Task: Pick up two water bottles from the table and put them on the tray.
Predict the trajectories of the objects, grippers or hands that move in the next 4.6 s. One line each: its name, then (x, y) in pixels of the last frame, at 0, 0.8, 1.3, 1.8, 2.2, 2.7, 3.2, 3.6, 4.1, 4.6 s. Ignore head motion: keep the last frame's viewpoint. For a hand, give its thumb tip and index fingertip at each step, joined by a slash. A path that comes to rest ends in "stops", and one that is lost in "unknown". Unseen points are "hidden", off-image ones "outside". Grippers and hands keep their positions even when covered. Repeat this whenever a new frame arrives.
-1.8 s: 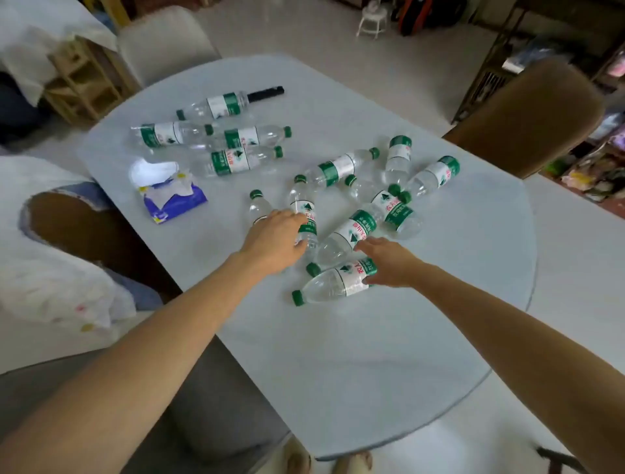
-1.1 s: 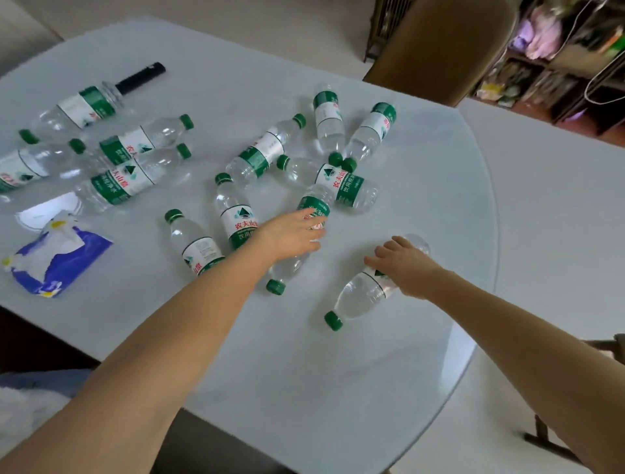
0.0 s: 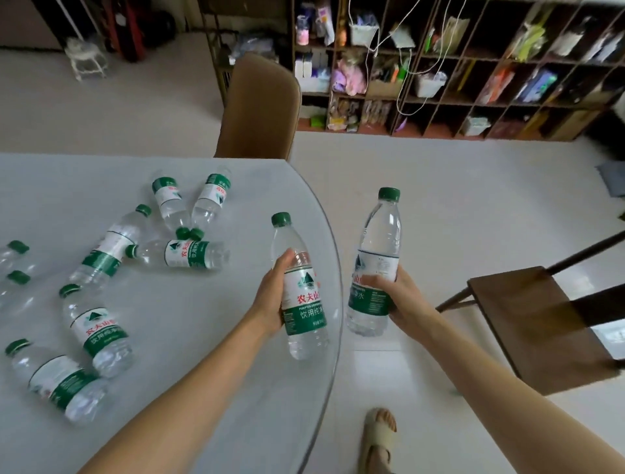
green-capped water bottle: (376, 267) (532, 122) (577, 47) outside outside outside outside outside outside outside
green-capped water bottle: (299, 286) (471, 140) (522, 52) (580, 3) outside outside outside outside outside outside
left hand: (299, 254)/(311, 270) (485, 114)/(472, 136) (540, 47)/(531, 55) (595, 2)/(587, 1) outside outside outside outside outside outside
right hand: (358, 281)/(359, 263) (519, 117)/(501, 135) (561, 52)/(558, 62) outside/(614, 6) outside outside outside outside outside outside

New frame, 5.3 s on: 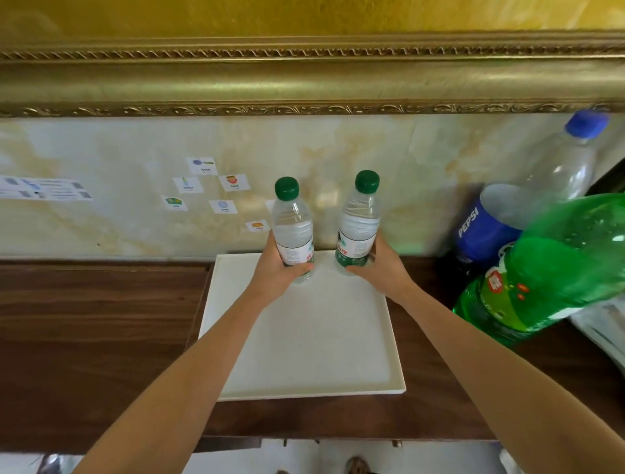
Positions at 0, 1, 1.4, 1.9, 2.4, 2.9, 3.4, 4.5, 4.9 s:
green-capped water bottle: (293, 233) (318, 223) stops
left hand: (311, 268)/(294, 233) (327, 269)/(315, 232) (326, 268)/(314, 233) (306, 269)/(295, 245) (130, 394)/(135, 372) unknown
right hand: (342, 267)/(356, 237) (342, 270)/(364, 247) (343, 271)/(363, 247) (354, 268)/(368, 248) (218, 355)/(218, 348) unknown

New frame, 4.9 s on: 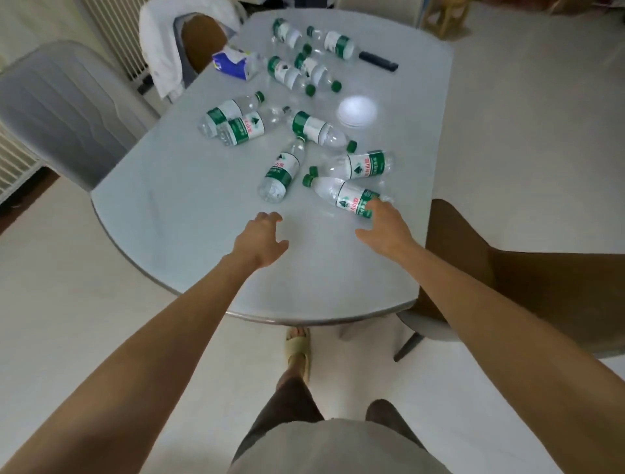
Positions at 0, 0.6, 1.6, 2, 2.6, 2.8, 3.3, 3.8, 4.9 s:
green-capped water bottle: (283, 170) (289, 164) (389, 149) outside hidden hidden hidden hidden hidden
green-capped water bottle: (347, 195) (348, 196) (440, 191) outside hidden hidden hidden hidden hidden
left hand: (287, 240)/(278, 217) (298, 166)/(280, 150) (400, 152)/(394, 137) outside unknown
right hand: (357, 231)/(369, 208) (341, 210)/(355, 192) (410, 197)/(436, 190) outside unknown

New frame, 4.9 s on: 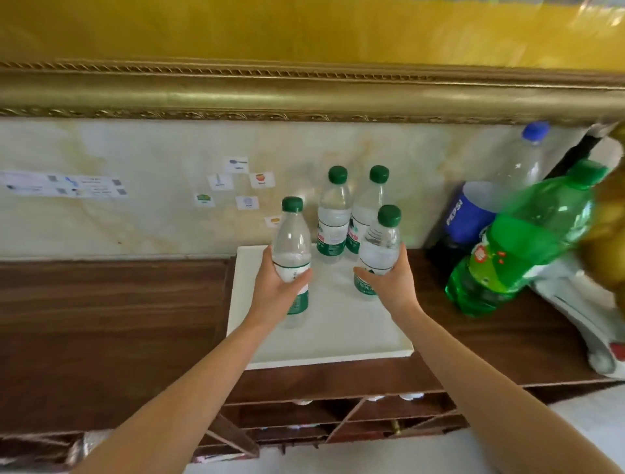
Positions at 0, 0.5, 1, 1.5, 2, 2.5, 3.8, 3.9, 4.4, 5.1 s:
green-capped water bottle: (292, 259) (305, 249) (305, 250) (334, 239) (343, 237) (340, 238) (340, 241) (340, 241) hidden hidden
green-capped water bottle: (377, 253) (382, 241) (378, 238) (377, 238) (379, 236) (375, 237) (377, 240) (377, 240) hidden hidden
left hand: (312, 271)/(291, 247) (324, 274)/(303, 241) (319, 283)/(304, 251) (337, 277)/(325, 248) (343, 275)/(328, 249) (339, 275)/(325, 249) (272, 318)/(276, 308) (235, 353)/(237, 339) unknown
right hand: (352, 270)/(379, 242) (359, 267)/(384, 243) (356, 266)/(378, 243) (359, 277)/(379, 260) (358, 272)/(377, 253) (354, 273)/(374, 256) (336, 301)/(340, 292) (290, 318)/(294, 309) outside unknown

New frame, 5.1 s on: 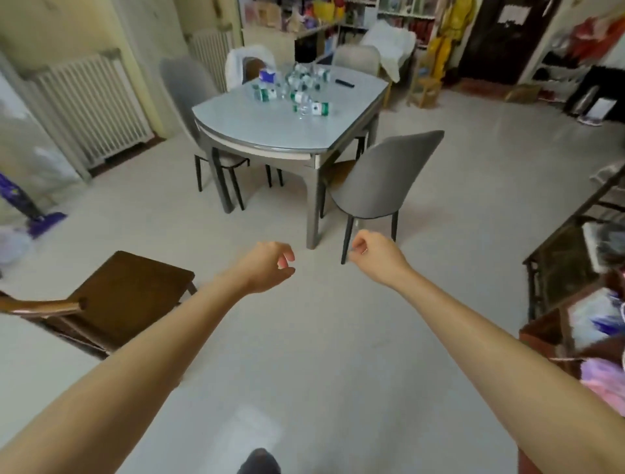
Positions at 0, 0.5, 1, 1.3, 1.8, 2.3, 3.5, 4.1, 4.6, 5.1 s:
green-capped water bottle: (314, 108) (314, 108) (314, 108) (314, 108) (315, 110) (315, 114) (348, 120) (381, 235) (476, 435) hidden
green-capped water bottle: hidden (303, 98) (303, 98) (303, 98) (303, 98) (304, 102) (340, 108) (403, 203) (547, 396) hidden
left hand: (293, 268)/(292, 260) (260, 153)/(260, 152) (267, 109)/(267, 110) (278, 97)/(278, 98) (298, 96)/(302, 89) (302, 105)/(307, 100) (344, 106)/(344, 112) (405, 203)/(402, 212) (550, 402)/(540, 414) unknown
right hand: (353, 251)/(354, 249) (303, 151)/(304, 151) (299, 110)/(302, 110) (305, 100)/(308, 99) (315, 113)/(317, 108) (316, 116)/(316, 112) (346, 114)/(350, 122) (389, 221)/(392, 237) (506, 419)/(498, 439) unknown

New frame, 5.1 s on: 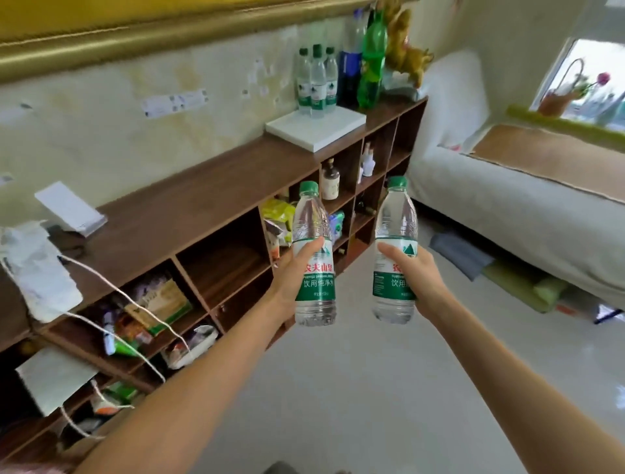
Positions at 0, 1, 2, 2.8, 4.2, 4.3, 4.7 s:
green-capped water bottle: (395, 251) (329, 86) (303, 80) (296, 77) stops
green-capped water bottle: (312, 255) (288, 113) (282, 101) (279, 101) (278, 92) stops
left hand: (325, 242)/(326, 246) (293, 102)/(293, 111) (286, 91)/(285, 97) (283, 92)/(282, 98) (290, 96)/(277, 90) (294, 97)/(281, 89) (294, 100)/(281, 90)
right hand: (377, 245)/(382, 245) (318, 93)/(324, 86) (302, 90)/(287, 61) (297, 78)/(284, 56) (310, 127)/(305, 122) stops

